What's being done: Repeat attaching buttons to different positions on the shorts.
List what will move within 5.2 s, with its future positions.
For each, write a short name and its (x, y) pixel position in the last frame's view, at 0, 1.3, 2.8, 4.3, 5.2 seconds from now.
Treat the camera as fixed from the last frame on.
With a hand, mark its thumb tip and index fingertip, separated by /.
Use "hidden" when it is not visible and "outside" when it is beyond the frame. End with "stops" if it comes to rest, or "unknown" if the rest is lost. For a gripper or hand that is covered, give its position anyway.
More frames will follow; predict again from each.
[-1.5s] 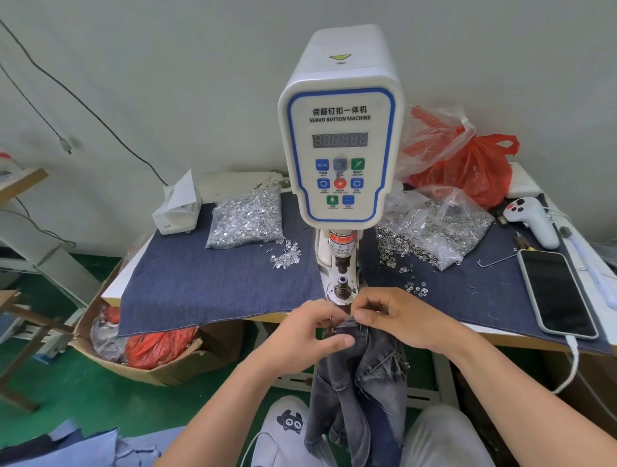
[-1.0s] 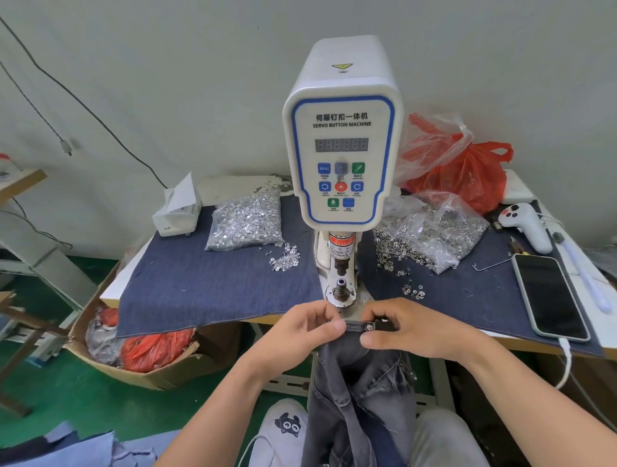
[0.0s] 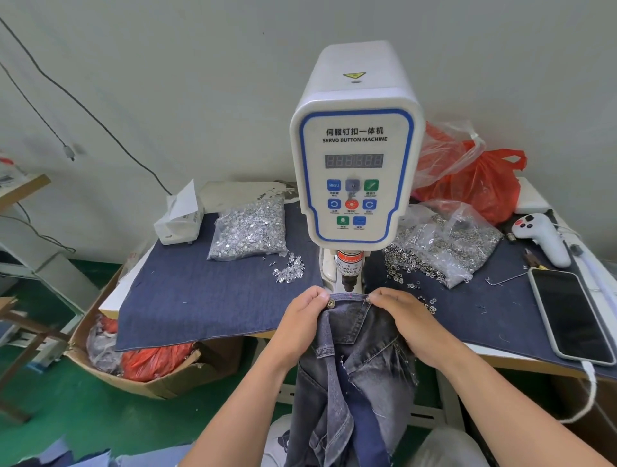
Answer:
grey denim shorts: (353, 377) (353, 376) (380, 394) (318, 389) (319, 391)
left hand: (328, 290)/(328, 309) (326, 294)/(324, 314) (355, 340)/(349, 354) (322, 326)/(319, 330) (323, 327)/(322, 331)
right hand: (367, 296)/(368, 310) (371, 293)/(368, 314) (386, 322)/(379, 322) (349, 294)/(348, 300) (355, 292)/(348, 297)

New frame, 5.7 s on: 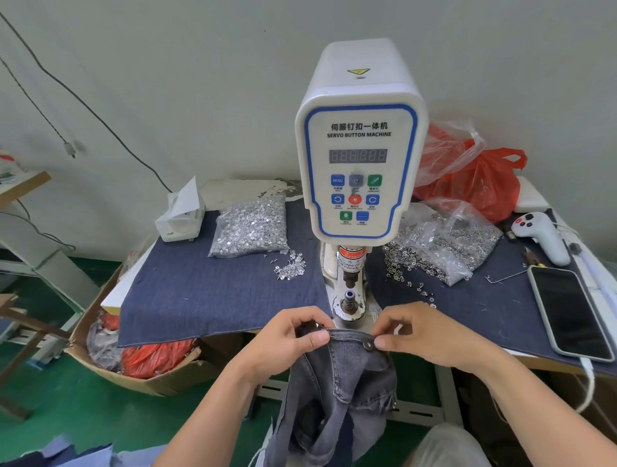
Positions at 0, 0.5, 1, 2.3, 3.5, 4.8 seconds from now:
grey denim shorts: (335, 395) (351, 396) (369, 396) (370, 398) (379, 401) (368, 395)
small silver button piece: hidden hidden hidden (343, 283) (350, 293) hidden
left hand: (330, 329)/(335, 329) (279, 282)/(280, 280) (276, 270)/(277, 269) (342, 289)/(344, 278) (343, 290)/(345, 287) (350, 338)/(354, 341)
right hand: (373, 339)/(373, 339) (367, 323)/(369, 332) (367, 326)/(369, 334) (366, 328)/(368, 334) (368, 327)/(369, 334) (379, 331)/(379, 326)

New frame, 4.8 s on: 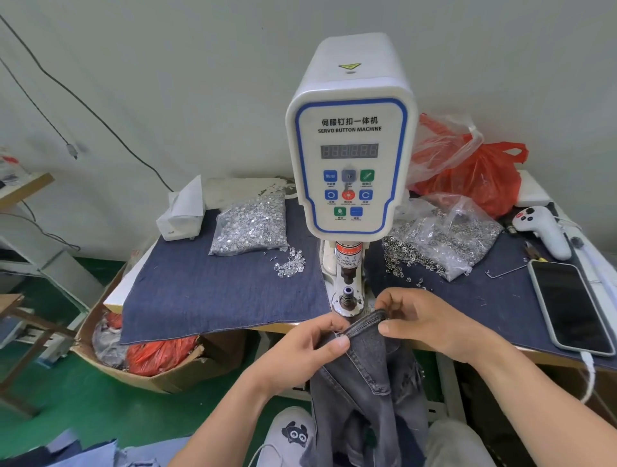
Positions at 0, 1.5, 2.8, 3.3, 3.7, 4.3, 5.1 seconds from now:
grey denim shorts: (366, 390) (345, 372) (348, 370) (343, 378) (363, 388) (339, 407) (363, 405)
left hand: (348, 334)/(352, 336) (326, 292)/(330, 295) (326, 291)/(331, 296) (322, 310)/(327, 307) (336, 333)/(337, 332) (353, 320)/(349, 341) (315, 341)/(332, 320)
right hand: (377, 327)/(377, 322) (369, 291)/(366, 300) (369, 291)/(368, 301) (373, 307)/(359, 309) (362, 313)/(363, 328) (343, 357)/(333, 319) (366, 367)/(349, 323)

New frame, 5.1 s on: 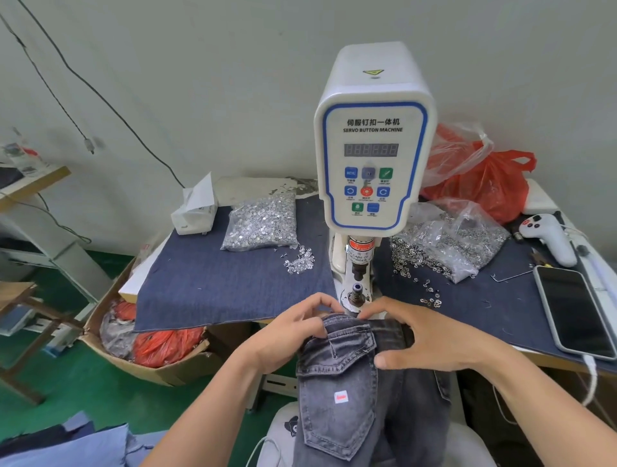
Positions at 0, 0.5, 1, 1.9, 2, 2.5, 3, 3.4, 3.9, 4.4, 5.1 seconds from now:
grey denim shorts: (371, 395) (373, 398) (375, 394) (371, 389) (371, 386) (338, 366) stops
left hand: (326, 332)/(342, 314) (343, 327)/(351, 328) (322, 298)/(328, 315) (352, 342)/(350, 344) (346, 339)/(345, 334) (334, 297)/(335, 308) (332, 296)/(330, 312) (332, 296)/(332, 310) stops
right hand: (375, 359)/(359, 317) (363, 333)/(364, 328) (367, 315)/(361, 332) (364, 321)/(357, 325) (360, 320)/(356, 324) (436, 260)/(433, 258) (426, 270)/(431, 269) (412, 265)/(416, 261) (423, 263)/(424, 273) (361, 284)/(359, 290) (362, 282)/(355, 285)

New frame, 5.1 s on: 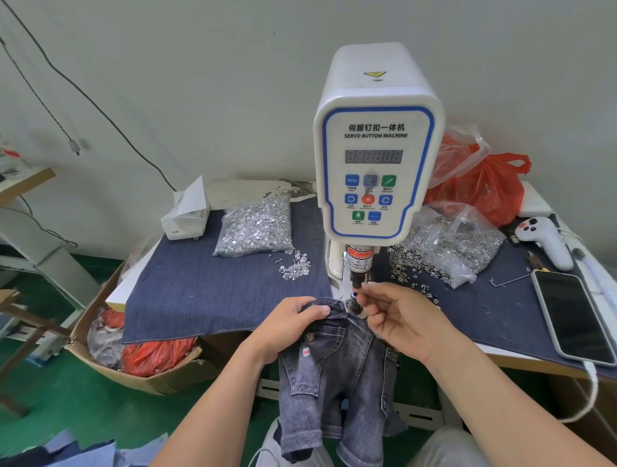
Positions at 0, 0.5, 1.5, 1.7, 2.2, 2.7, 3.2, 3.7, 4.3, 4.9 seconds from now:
grey denim shorts: (337, 377) (351, 397) (368, 394) (375, 392) (372, 370) (357, 358) (367, 362) (365, 362) stops
left hand: (329, 305)/(333, 315) (334, 337)/(340, 325) (351, 330)/(353, 306) (351, 318)/(353, 305) (332, 314)/(339, 307) (333, 284)/(334, 280) (340, 286)/(341, 288) (335, 285)/(334, 289) (334, 291)/(335, 287) (332, 283)/(335, 288)
right hand: (360, 290)/(353, 293) (367, 354)/(371, 350) (374, 348)/(356, 334) (365, 339)/(362, 343) (369, 294)/(382, 316) (364, 284)/(365, 286) (375, 287)/(367, 299) (371, 281)/(376, 305) (371, 285)/(385, 312) (371, 293)/(378, 313)

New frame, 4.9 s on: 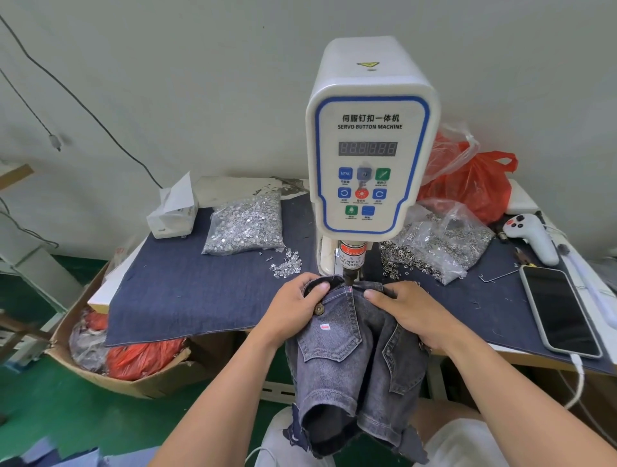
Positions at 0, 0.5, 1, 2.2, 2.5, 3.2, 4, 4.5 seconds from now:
grey denim shorts: (357, 364) (358, 364) (359, 363) (357, 361) (357, 360) (358, 361) (365, 378) (356, 397)
left hand: (324, 281)/(327, 286) (323, 278)/(327, 287) (324, 276)/(326, 287) (323, 276)/(322, 289) (323, 276)/(322, 289) (324, 275)/(325, 287) (331, 289)/(337, 294) (340, 356)/(336, 335)
right hand: (364, 290)/(371, 311) (358, 302)/(364, 310) (363, 290)/(369, 310) (362, 292)/(377, 310) (362, 292)/(374, 311) (362, 287)/(363, 308) (364, 310)/(354, 310) (362, 353)/(353, 343)

